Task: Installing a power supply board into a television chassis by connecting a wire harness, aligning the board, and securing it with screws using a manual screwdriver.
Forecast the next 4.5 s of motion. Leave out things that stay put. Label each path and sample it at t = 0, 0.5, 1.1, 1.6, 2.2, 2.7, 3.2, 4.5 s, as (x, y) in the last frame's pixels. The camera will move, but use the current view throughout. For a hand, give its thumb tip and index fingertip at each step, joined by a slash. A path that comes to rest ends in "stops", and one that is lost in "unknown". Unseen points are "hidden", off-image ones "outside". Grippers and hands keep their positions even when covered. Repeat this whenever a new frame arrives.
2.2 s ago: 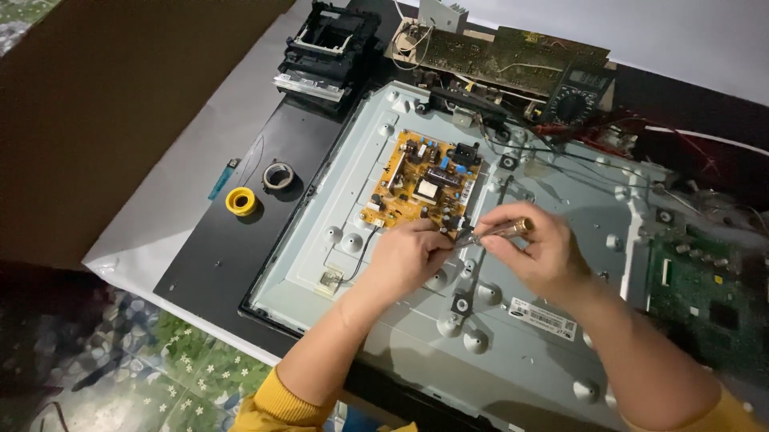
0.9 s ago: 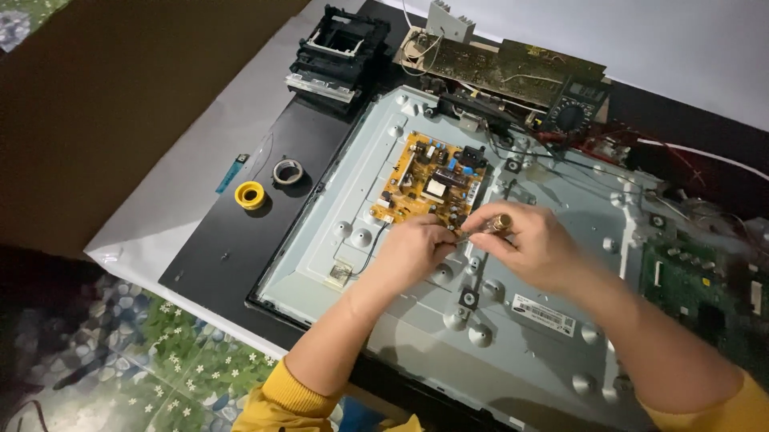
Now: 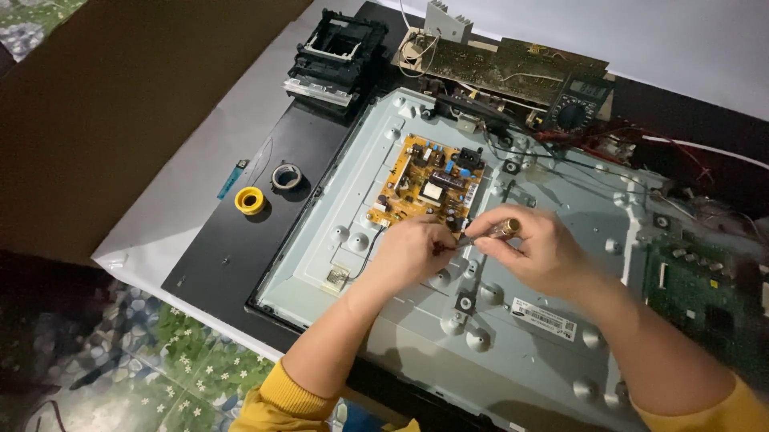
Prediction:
clear-handled screwdriver with brass cap: (490, 233) (494, 229) (492, 231) (490, 223) (479, 220) (481, 222) (481, 226) (469, 226)
right hand: (480, 239)/(476, 230) (481, 237)/(479, 227) (483, 239)/(479, 229) (486, 232)/(482, 187) (476, 226)/(467, 213) (472, 227)/(464, 217) (476, 229)/(469, 221) (457, 244)/(471, 228)

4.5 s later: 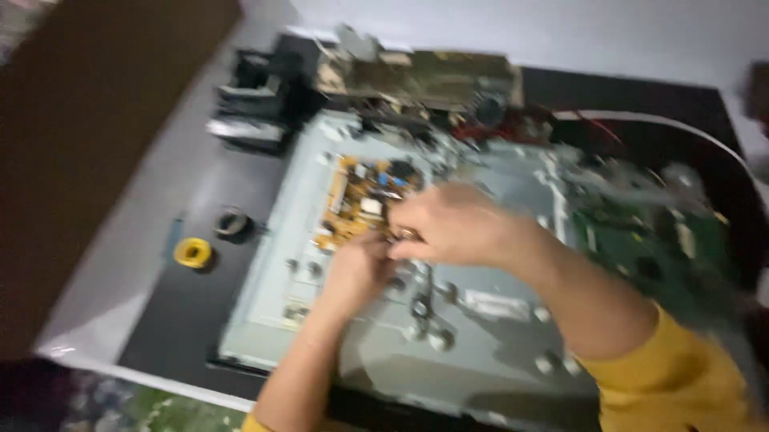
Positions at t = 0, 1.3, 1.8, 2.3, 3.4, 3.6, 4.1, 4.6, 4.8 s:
right hand: (398, 254)/(409, 237) (389, 259)/(398, 242) (387, 245)/(376, 222) (390, 239)/(387, 228) (387, 243)/(384, 234) (386, 242)/(381, 228) (388, 249)/(371, 231) (400, 237)/(383, 232) (394, 246)/(380, 229)

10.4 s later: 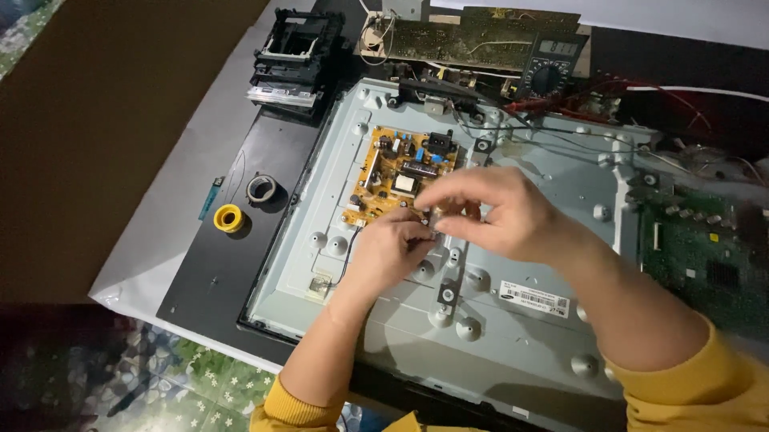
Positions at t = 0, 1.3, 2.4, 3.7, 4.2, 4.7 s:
clear-handled screwdriver with brass cap: (437, 215) (431, 220) (458, 213) (440, 218) stops
right hand: (438, 220)/(422, 205) (436, 219)/(416, 212) (419, 217)/(436, 220) (418, 238)/(437, 214) (420, 225)/(398, 209) (413, 238)/(408, 219)

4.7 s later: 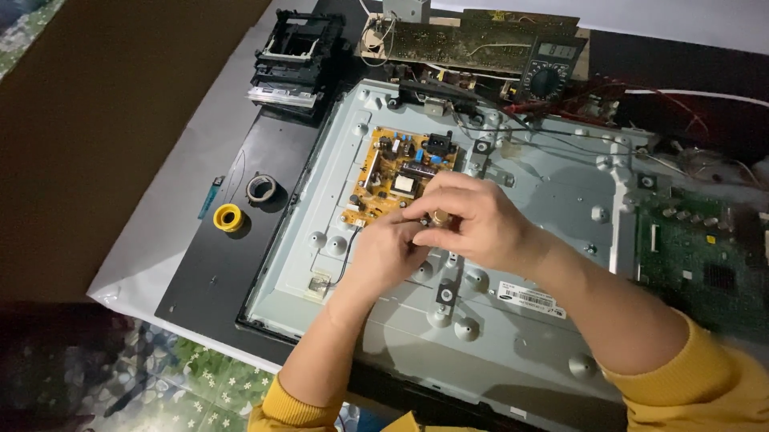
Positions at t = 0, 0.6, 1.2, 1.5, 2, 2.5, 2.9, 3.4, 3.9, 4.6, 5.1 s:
right hand: (412, 238)/(407, 220) (422, 230)/(399, 224) (422, 234)/(412, 229) (429, 219)/(412, 218) (427, 227)/(420, 223) (431, 226)/(415, 217) (430, 228)/(419, 214) (431, 229)/(415, 217) (431, 230)/(421, 217) stops

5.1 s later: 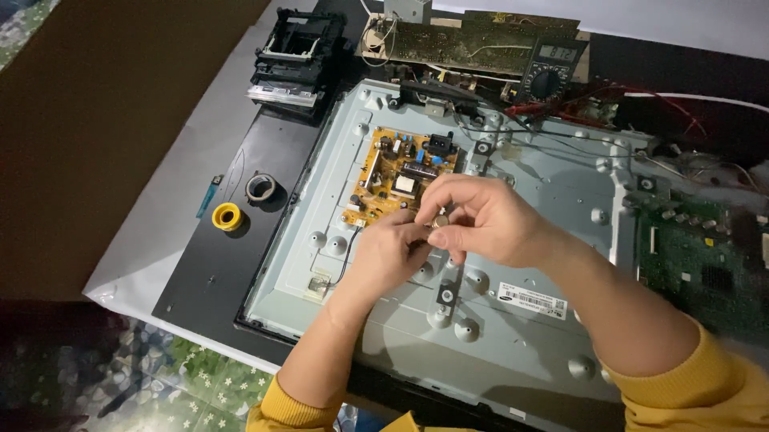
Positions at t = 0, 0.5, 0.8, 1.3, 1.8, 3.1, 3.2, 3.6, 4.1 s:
right hand: (431, 235)/(423, 223) (427, 252)/(421, 234) (427, 243)/(421, 232) (426, 242)/(416, 236) (426, 246)/(417, 240) (427, 240)/(419, 234) (425, 239)/(420, 231) (427, 228)/(418, 225) (427, 244)/(420, 225)

